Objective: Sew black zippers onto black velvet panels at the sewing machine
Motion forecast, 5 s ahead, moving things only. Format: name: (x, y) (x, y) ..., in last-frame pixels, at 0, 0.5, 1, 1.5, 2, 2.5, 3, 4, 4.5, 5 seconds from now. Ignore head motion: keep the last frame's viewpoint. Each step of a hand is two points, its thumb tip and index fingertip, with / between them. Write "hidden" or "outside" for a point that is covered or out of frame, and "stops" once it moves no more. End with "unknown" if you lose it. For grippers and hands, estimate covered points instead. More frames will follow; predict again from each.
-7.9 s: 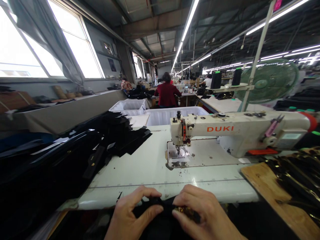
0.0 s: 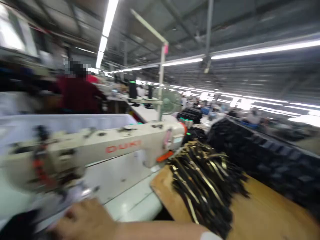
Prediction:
black zipper with gold teeth: hidden outside outside outside outside outside (55, 235) (54, 230) (56, 230) (64, 237)

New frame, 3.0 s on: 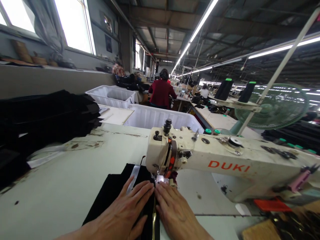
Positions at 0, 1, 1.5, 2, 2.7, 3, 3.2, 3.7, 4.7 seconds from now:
black velvet panel with white label: (122, 203) (124, 199) (122, 200) (120, 215) (111, 231) (112, 238) (110, 238) (109, 237) (117, 205)
black zipper with gold teeth: (154, 215) (155, 210) (155, 209) (158, 221) (176, 238) (159, 238) (158, 238) outside (156, 207)
left hand: (143, 214)/(159, 190) (143, 213)/(157, 190) (144, 209)/(159, 187) (148, 216)/(158, 190) outside/(136, 234) outside/(145, 239) outside outside outside
right hand: (157, 203)/(153, 189) (157, 200)/(154, 188) (158, 199)/(154, 186) (164, 200)/(155, 185) outside outside outside outside (167, 214)/(149, 198)

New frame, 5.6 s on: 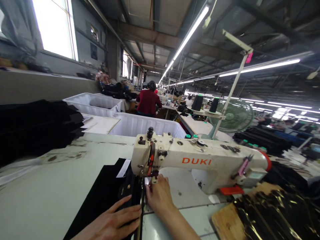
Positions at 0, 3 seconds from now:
left hand: (129, 239)/(147, 226) outside/(143, 230)
right hand: (151, 184)/(150, 183) (149, 203)/(137, 193)

